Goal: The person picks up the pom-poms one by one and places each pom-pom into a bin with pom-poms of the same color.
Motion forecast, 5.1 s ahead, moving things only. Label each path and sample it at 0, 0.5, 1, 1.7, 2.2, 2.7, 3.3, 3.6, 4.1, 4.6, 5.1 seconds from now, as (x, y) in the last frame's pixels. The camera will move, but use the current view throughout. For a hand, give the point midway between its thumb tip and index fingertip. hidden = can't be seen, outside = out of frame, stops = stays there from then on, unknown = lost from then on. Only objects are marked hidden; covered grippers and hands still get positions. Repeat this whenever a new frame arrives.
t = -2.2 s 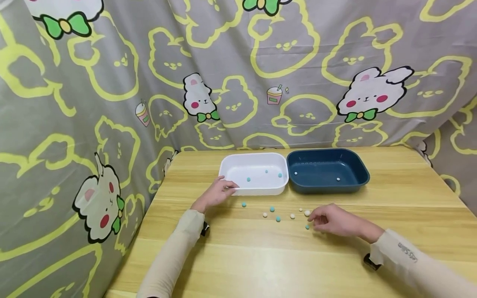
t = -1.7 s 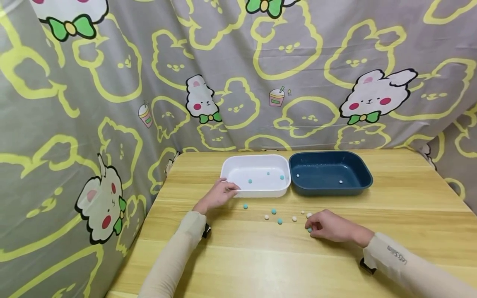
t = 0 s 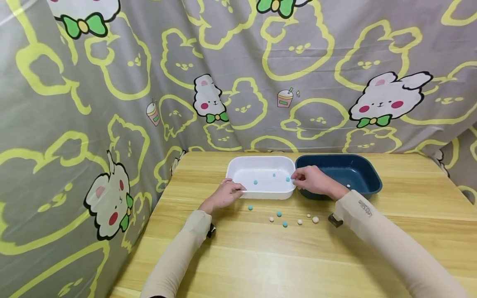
small teal pom-pom: (293, 180) (288, 176) (287, 172) stops
teal pom-pom: (285, 223) (285, 223) (285, 223) (285, 223) (285, 223) (285, 223) (285, 223) (284, 225) (286, 226) (286, 222) (286, 213)
right hand: (294, 182) (288, 179) (288, 173) (288, 168) (291, 176) (292, 210) (288, 229) (287, 232) (286, 231) (286, 226) (286, 218)

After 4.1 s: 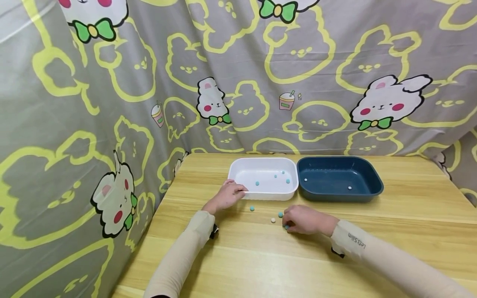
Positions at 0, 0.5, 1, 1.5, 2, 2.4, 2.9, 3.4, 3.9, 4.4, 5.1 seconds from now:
teal pom-pom: (287, 227) (287, 222) (288, 213) (288, 205) (289, 199) (290, 197) (289, 195) (289, 194) (286, 193) (283, 192) (281, 184)
right hand: (288, 231) (287, 226) (287, 218) (287, 209) (288, 203) (290, 201) (289, 198) (288, 197) (285, 196) (282, 195) (280, 186)

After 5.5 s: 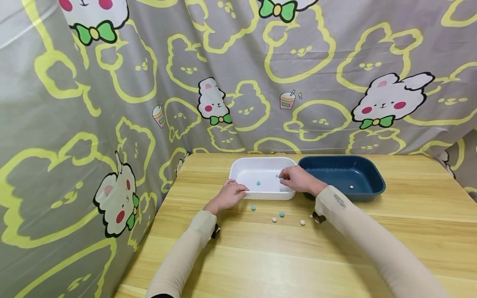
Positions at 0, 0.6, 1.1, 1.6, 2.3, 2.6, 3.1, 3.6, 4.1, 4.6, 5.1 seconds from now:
teal pom-pom: (282, 214) (282, 214) (282, 214) (282, 214) (282, 214) (281, 214) (280, 214) (282, 215) (284, 213) (286, 203) (286, 192)
right hand: (280, 181) (279, 179) (283, 187) (291, 212) (283, 219) (283, 218) (282, 218) (283, 219) (285, 216) (286, 207) (286, 195)

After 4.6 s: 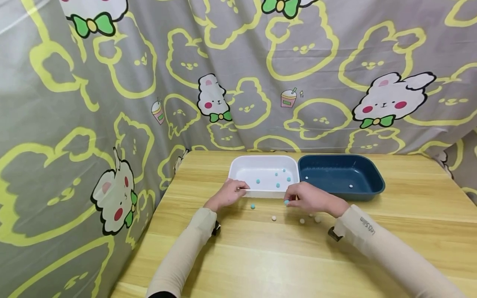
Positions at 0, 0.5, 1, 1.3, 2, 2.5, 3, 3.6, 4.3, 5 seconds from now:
teal pom-pom: (287, 202) (287, 191) (286, 184) (285, 182) (280, 174) (278, 169) (275, 167) (271, 170) stops
right hand: (287, 206) (287, 194) (286, 187) (284, 185) (280, 177) (278, 171) (275, 170) (272, 170) (272, 175) (261, 202)

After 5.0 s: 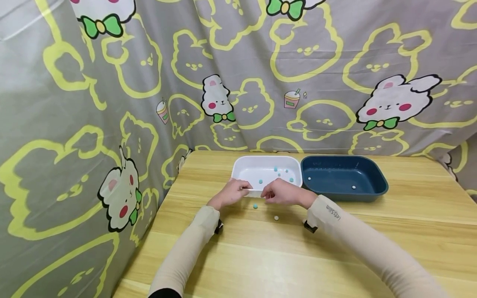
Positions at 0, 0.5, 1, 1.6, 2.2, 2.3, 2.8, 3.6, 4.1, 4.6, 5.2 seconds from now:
teal pom-pom: (255, 206) (255, 206) (255, 207) (256, 213) (261, 214) (261, 211) (269, 201) (283, 186) (284, 178) (276, 173) (271, 172)
right hand: (264, 202) (259, 207) (258, 212) (256, 217) (261, 218) (262, 215) (270, 206) (285, 190) (285, 181) (277, 175) (273, 174)

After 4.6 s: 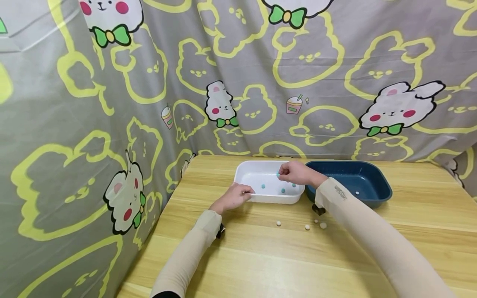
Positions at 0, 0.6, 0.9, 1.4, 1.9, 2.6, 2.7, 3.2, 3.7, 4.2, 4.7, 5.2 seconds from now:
teal pom-pom: (279, 175) (273, 174) (272, 174) (265, 176) stops
white pom-pom: (279, 223) (279, 223) (279, 223) (279, 223) (279, 223) (279, 223) (279, 223) (279, 223) (279, 223) (280, 222) (292, 214) (307, 207)
left hand: (253, 198) (254, 197) (254, 197) (253, 197) (254, 197) (257, 195) (260, 194) (277, 212) (282, 228) (282, 227) (294, 219) (310, 211)
right hand: (280, 179) (276, 177) (275, 178) (273, 177) (280, 176) (325, 186) (334, 189) (366, 203) stops

